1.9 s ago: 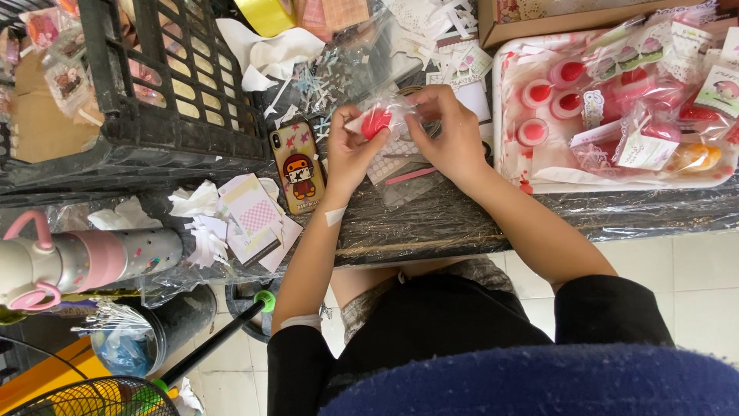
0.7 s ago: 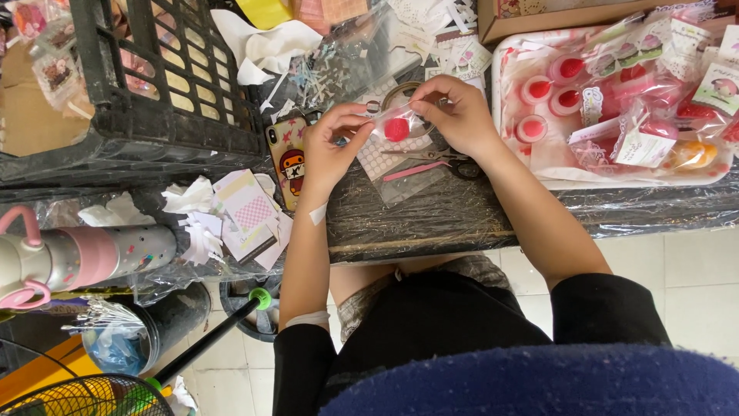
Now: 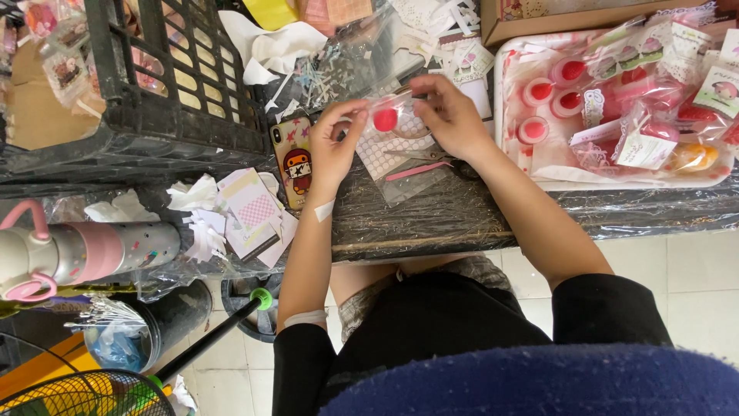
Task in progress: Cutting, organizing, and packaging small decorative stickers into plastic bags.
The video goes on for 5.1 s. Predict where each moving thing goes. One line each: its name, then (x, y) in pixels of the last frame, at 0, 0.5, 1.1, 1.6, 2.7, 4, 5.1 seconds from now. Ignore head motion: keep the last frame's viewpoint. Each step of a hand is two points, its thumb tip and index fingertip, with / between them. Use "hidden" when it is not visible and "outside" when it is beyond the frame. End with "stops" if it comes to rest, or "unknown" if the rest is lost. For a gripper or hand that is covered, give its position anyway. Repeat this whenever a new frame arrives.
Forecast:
clear bag with red item and label: (386, 116) (393, 111) (385, 124) (389, 123) (613, 88) (707, 88) (681, 103)
left hand: (364, 116)/(365, 104) (386, 131)/(385, 111) (368, 116)/(370, 110) (362, 111)/(372, 110) (387, 124)/(393, 115) (385, 116)/(390, 110) (374, 117)/(379, 106)
right hand: (417, 106)/(414, 84) (391, 140)/(408, 91) (402, 124)/(395, 104) (414, 108)/(413, 93) (650, 60)/(651, 59) (695, 93)/outside outside

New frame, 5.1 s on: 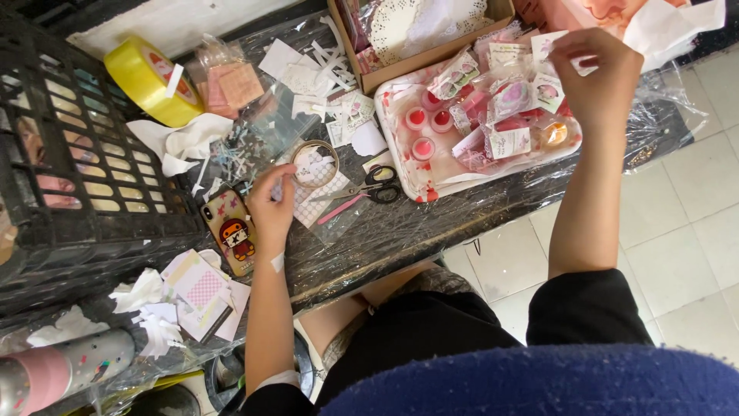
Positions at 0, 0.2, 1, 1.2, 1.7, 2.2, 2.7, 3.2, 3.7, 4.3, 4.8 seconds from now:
thin tape roll: (314, 164) (314, 164) (329, 144) (332, 138) (329, 130) (310, 153) (213, 193) (218, 201) (223, 210) stops
pale pink label with brown picture: (318, 158) (318, 158) (300, 170) (295, 176) (296, 174) (293, 175) (289, 176) (289, 176) (293, 181) (299, 179) (299, 164)
left hand: (288, 177)/(289, 167) (292, 178)/(289, 168) (291, 178)/(279, 161) (317, 199)/(292, 172) (303, 182)/(285, 166) (301, 180)/(304, 172) (231, 193)/(224, 199) (238, 195)/(232, 190) (297, 192)/(280, 162) (304, 186)/(293, 171) (305, 176)/(285, 160)
right hand: (560, 56)/(560, 51) (571, 32)/(568, 30) (334, 149)/(322, 134) (348, 129)/(338, 116) (344, 119)/(341, 103) (323, 147)/(317, 132) (324, 170)/(318, 159) (335, 126)/(330, 121) (337, 151)/(318, 139) (312, 161)/(307, 155) (319, 153)/(318, 149)

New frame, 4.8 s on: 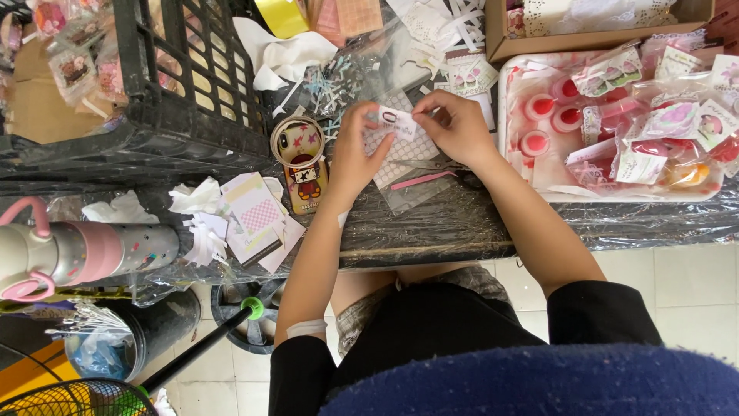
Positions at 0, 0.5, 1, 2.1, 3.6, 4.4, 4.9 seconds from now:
pale pink label with brown picture: (397, 122) (375, 144) (377, 141) (386, 149) stops
rounded white paper scrap: (483, 110) (483, 110) (472, 111) (381, 119) (379, 122) (424, 26) (425, 43)
white label with yellow-green print: hidden hidden hidden hidden (427, 19) (441, 55) (437, 78)
left hand: (392, 136)/(380, 112) (371, 126)/(369, 117) (365, 125)/(369, 112) (367, 124)/(367, 120) (372, 124)/(365, 118) (423, 28)/(413, 2) (430, 74)/(430, 58)
right hand: (418, 117)/(419, 112) (478, 102)/(487, 83) (471, 117)/(472, 99) (436, 112)/(430, 102) (422, 62)/(426, 37) (450, 39)/(451, 31) (453, 75)/(446, 66)

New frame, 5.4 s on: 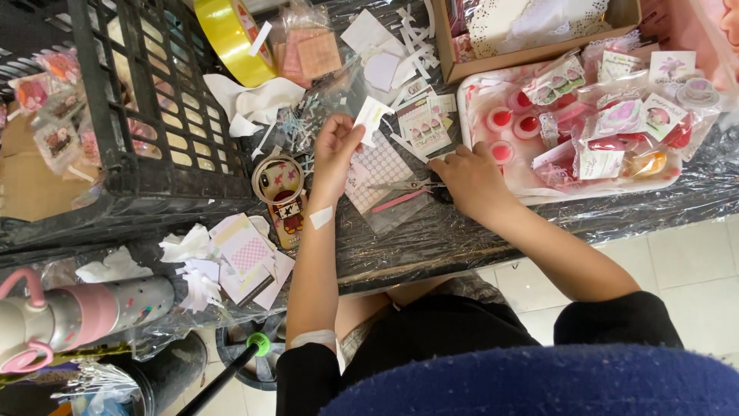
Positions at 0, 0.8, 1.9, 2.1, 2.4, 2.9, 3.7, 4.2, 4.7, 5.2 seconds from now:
white label with yellow-green print: (371, 119) (358, 121) (363, 131) (363, 132) (362, 132) (361, 134) (359, 137) (371, 158) (380, 164) (362, 134)
black-handled scissors: (424, 185) (401, 128) (394, 163) (394, 164) (394, 165) (393, 165) (392, 168) (425, 122) (424, 125) (387, 155)
left hand: (360, 126)/(354, 130) (357, 132)/(353, 124) (365, 142)/(359, 137) (365, 142)/(359, 135) (365, 142)/(354, 125) (367, 144)/(359, 132) (361, 141)/(354, 128) (367, 159)/(368, 155) (378, 166)/(381, 161) (360, 137)/(362, 132)
right hand: (457, 183)/(436, 166) (392, 160)/(385, 140) (391, 191)/(387, 177) (392, 191)/(387, 177) (392, 192)/(388, 178) (391, 191)/(387, 178) (389, 195)/(391, 180) (406, 152)/(409, 139) (403, 159)/(408, 145) (383, 186)/(382, 163)

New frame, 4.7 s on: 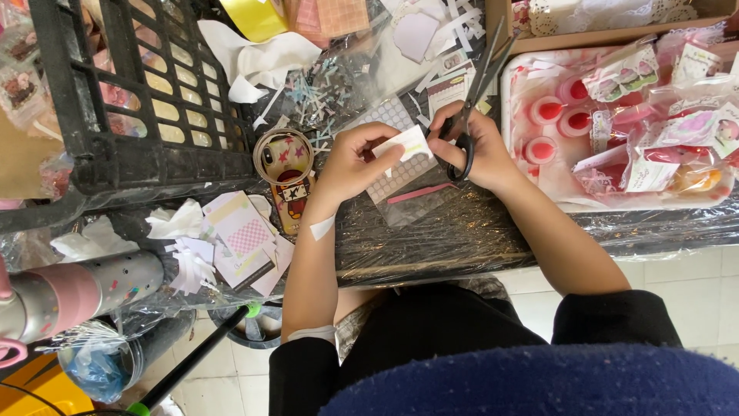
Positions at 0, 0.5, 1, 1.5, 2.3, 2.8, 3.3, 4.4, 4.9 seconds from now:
white label with yellow-green print: (403, 148) (386, 111) (389, 113) (408, 136) (405, 148) (403, 138) (404, 138) (414, 135) (411, 139)
black-handled scissors: (469, 113) (421, 148) (422, 152) (476, 110) (416, 145) (413, 134) (415, 134) (433, 117) (430, 129)
left hand: (402, 151)/(404, 145) (384, 114)/(385, 107) (390, 122)/(389, 109) (412, 139)/(401, 130) (399, 155)/(403, 144) (398, 148)/(397, 143) (406, 150)/(401, 145) (394, 150)/(401, 142) (399, 151)/(397, 143)
right hand: (431, 145)/(437, 129) (408, 180)/(405, 147) (409, 187)/(407, 153) (435, 132)/(452, 112) (420, 155)/(420, 133) (424, 144)/(419, 125) (422, 145)/(418, 124) (442, 133)/(436, 107) (432, 153)/(432, 123)

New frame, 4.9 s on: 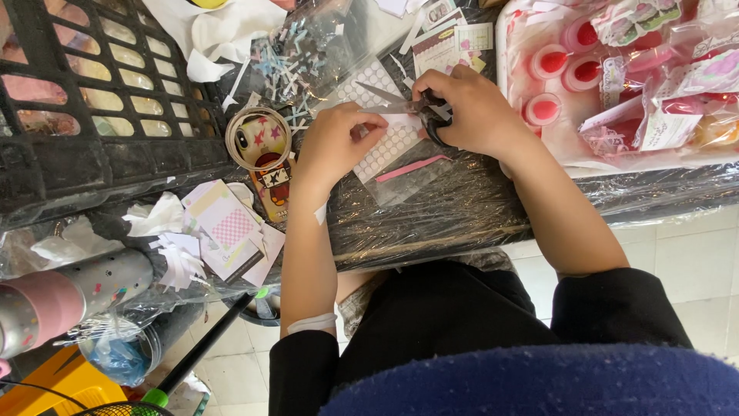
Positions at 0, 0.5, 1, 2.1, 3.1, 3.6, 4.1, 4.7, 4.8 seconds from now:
white label with yellow-green print: (396, 120) (392, 114) (393, 117) (397, 116) (353, 73) (371, 86) stops
black-handled scissors: (417, 107) (410, 100) (410, 102) (437, 96) (408, 142) stops
left hand: (384, 134)/(382, 125) (377, 125)/(373, 117) (378, 125)/(377, 119) (392, 118)/(379, 108) (357, 91)/(359, 83) (378, 106)/(377, 97) (382, 107)/(380, 99) stops
right hand: (421, 133)/(418, 100) (420, 117)/(417, 92) (433, 121)/(417, 91) (415, 120)/(422, 87) (400, 178)/(399, 155) (404, 176)/(411, 159) (409, 181)/(411, 161) stops

